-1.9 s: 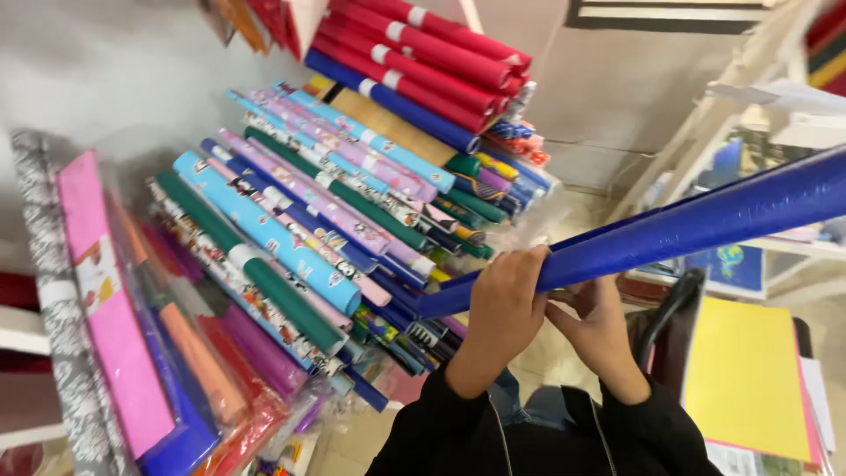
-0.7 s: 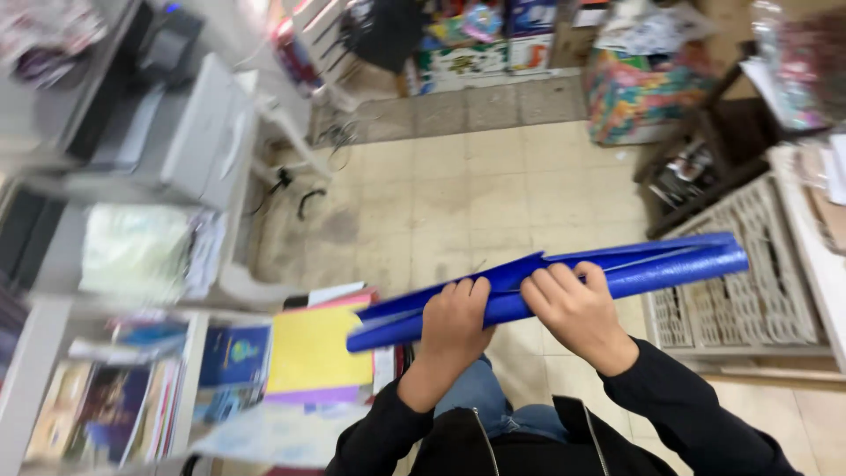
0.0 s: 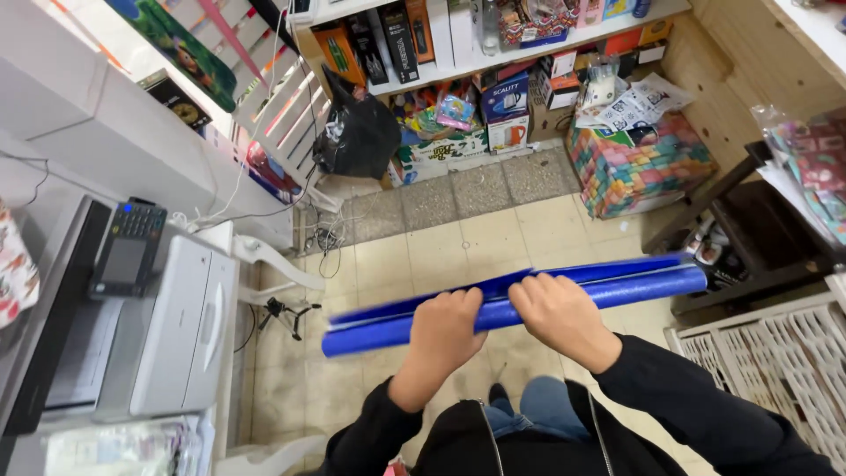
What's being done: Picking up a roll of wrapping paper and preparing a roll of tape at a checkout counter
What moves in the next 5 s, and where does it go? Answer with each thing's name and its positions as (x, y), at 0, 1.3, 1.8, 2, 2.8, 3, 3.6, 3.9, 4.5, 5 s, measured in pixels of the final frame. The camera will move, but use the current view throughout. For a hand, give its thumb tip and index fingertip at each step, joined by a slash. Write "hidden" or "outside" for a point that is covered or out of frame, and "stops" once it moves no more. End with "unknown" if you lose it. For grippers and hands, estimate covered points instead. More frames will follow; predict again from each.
blue wrapping paper roll: (513, 307) (387, 21) (377, 6) outside stops
left hand: (482, 327)/(473, 310) (371, 17)/(371, 14) (365, 14)/(370, 2) (362, 4)/outside outside outside outside stops
right hand: (526, 292)/(525, 297) (404, 33)/(397, 23) outside outside outside outside outside outside outside outside

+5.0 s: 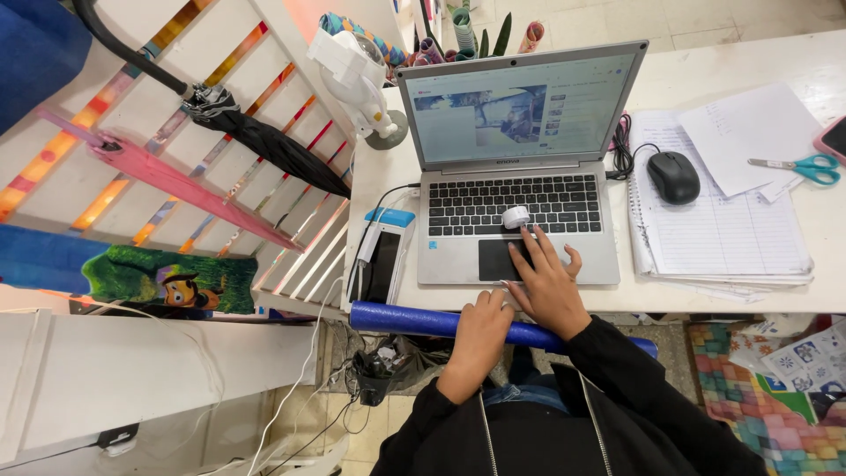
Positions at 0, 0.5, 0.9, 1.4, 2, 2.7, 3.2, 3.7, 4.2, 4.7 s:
blue wrapping paper roll: (504, 332) (509, 325) (560, 290) (573, 292) (579, 306) stops
black computer mouse: (673, 177) (673, 177) (669, 176) (677, 200) (672, 222) stops
left hand: (497, 326)/(504, 318) (502, 324)/(518, 318) (535, 291)/(550, 287) (538, 291)/(549, 286) (552, 289)/(552, 291) stops
right hand: (503, 278)/(511, 247) (591, 231)/(593, 208) (652, 200)/(657, 168) (679, 205)/(681, 176) (670, 227)/(663, 204) (673, 223)/(671, 195) stops

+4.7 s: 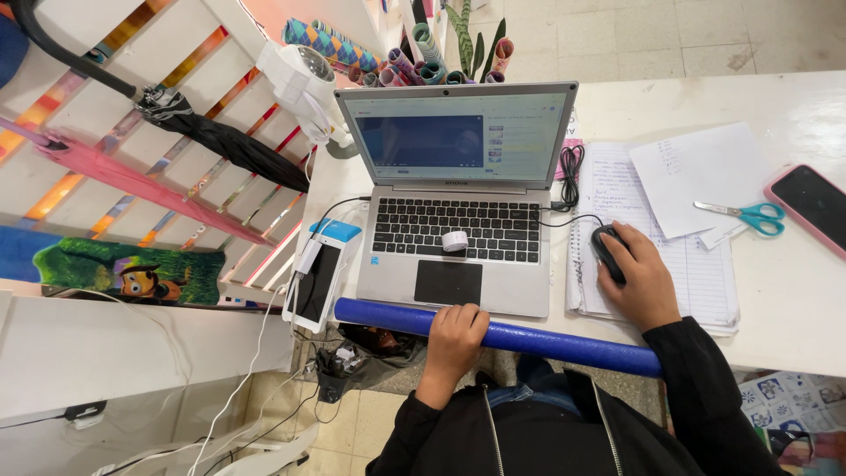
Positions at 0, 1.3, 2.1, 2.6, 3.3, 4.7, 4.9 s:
blue wrapping paper roll: (502, 335) (503, 334) (504, 336) (511, 332) outside outside outside
left hand: (481, 318)/(482, 316) (480, 318)/(482, 316) (479, 320)/(482, 315) (473, 313)/(487, 312) outside outside outside
right hand: (603, 262)/(601, 235) (600, 265)/(599, 236) (605, 266)/(611, 237) (595, 384)/(590, 322) outside outside outside

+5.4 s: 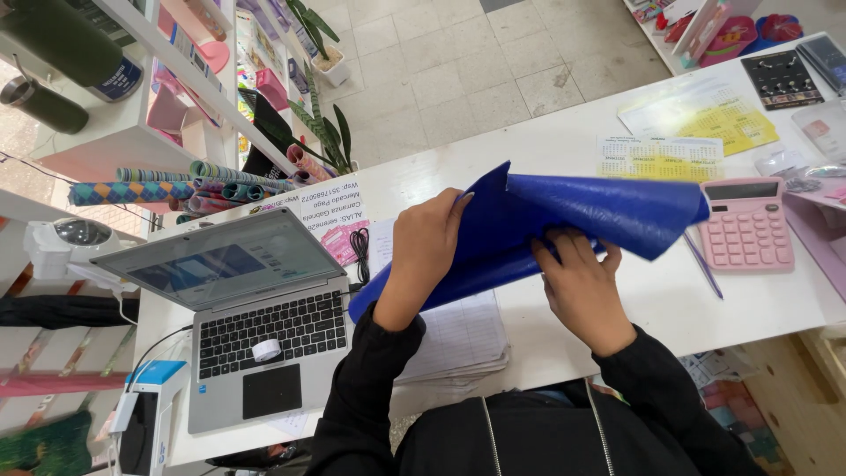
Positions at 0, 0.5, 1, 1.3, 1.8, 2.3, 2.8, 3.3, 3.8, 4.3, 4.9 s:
blue wrapping paper roll: (529, 231) (471, 168) (457, 205) (481, 244) (489, 252) (492, 261) (507, 245) (478, 159) (504, 264) (531, 259) (519, 267)
left hand: (462, 195)/(465, 205) (424, 199)/(450, 201) (457, 236)/(433, 223) (515, 311)/(522, 289) (452, 272)/(451, 279) (464, 275)/(468, 281) (488, 273)/(471, 244) (498, 221)/(484, 200) (498, 286)/(500, 259) (496, 309)/(471, 279) (469, 272)/(473, 276)
right hand: (553, 277)/(537, 252) (474, 295)/(484, 229) (548, 264)/(526, 253) (561, 256)/(548, 260) (529, 269)/(524, 256) (522, 279)/(514, 243) (523, 265)/(530, 231) (496, 278)/(506, 218) (520, 271)/(511, 258) (530, 255)/(520, 257) (534, 276)/(540, 265)

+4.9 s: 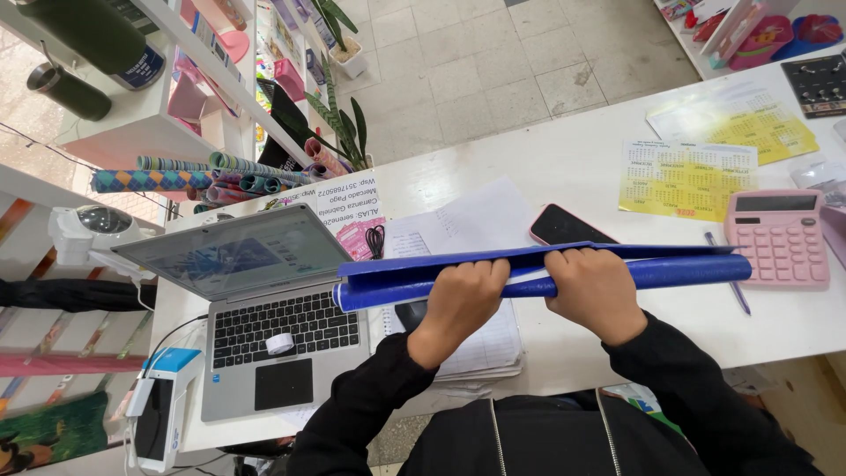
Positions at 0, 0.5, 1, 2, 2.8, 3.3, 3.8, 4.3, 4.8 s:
blue wrapping paper roll: (539, 275) (549, 264) (553, 267) (535, 289) (536, 288) (562, 246) (562, 245) (549, 252) (553, 239)
left hand: (488, 278)/(492, 283) (502, 273)/(502, 270) (504, 280)/(499, 266) (494, 267)/(495, 276) (520, 305)/(507, 274) (509, 256)/(503, 266) (501, 237)/(497, 251) (504, 229)/(494, 242) (502, 239)/(506, 239)
right hand: (554, 284)/(560, 273) (555, 252)/(546, 253) (557, 266)/(547, 256) (546, 308)/(545, 289) (545, 298)/(539, 278) (513, 269)/(515, 269) (512, 260)/(517, 259) (523, 266)/(522, 270) (529, 251)/(527, 255)

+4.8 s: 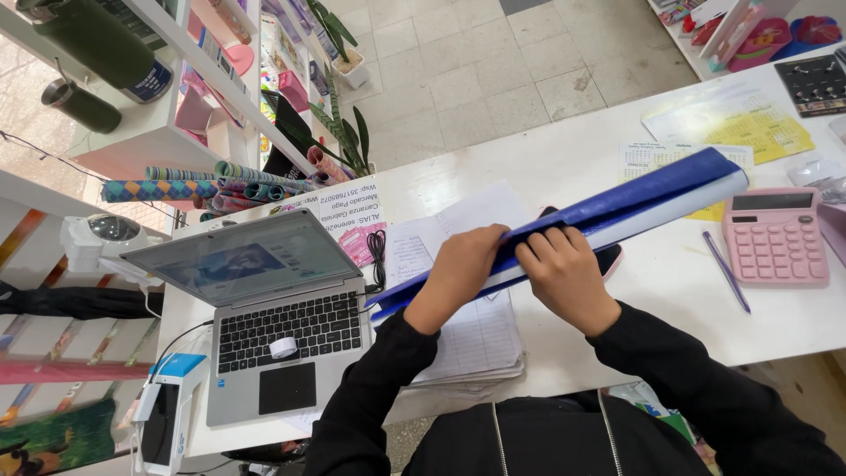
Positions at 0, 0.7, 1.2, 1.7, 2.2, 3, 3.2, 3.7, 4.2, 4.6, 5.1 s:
blue wrapping paper roll: (553, 238) (551, 225) (552, 227) (564, 235) (526, 254) (527, 268) (525, 266) (524, 271) (518, 269) (524, 268) (519, 263)
left hand: (502, 238)/(506, 238) (532, 267)/(517, 240) (516, 266)/(513, 242) (518, 267)/(514, 232) (503, 247)/(512, 236) (492, 286)/(487, 278) (494, 289)/(489, 273) (489, 289)/(482, 285) (484, 249)/(482, 270) (488, 287)/(482, 285) (481, 256)/(478, 265)
right hand: (529, 250)/(527, 254) (537, 236)/(539, 241) (532, 250)/(534, 257) (542, 249)/(544, 224) (568, 245)/(574, 229) (559, 248)/(573, 247) (555, 246)/(571, 241) (566, 260)/(567, 250) (570, 279)/(582, 283) (567, 254)/(570, 250) (571, 269)/(579, 272)

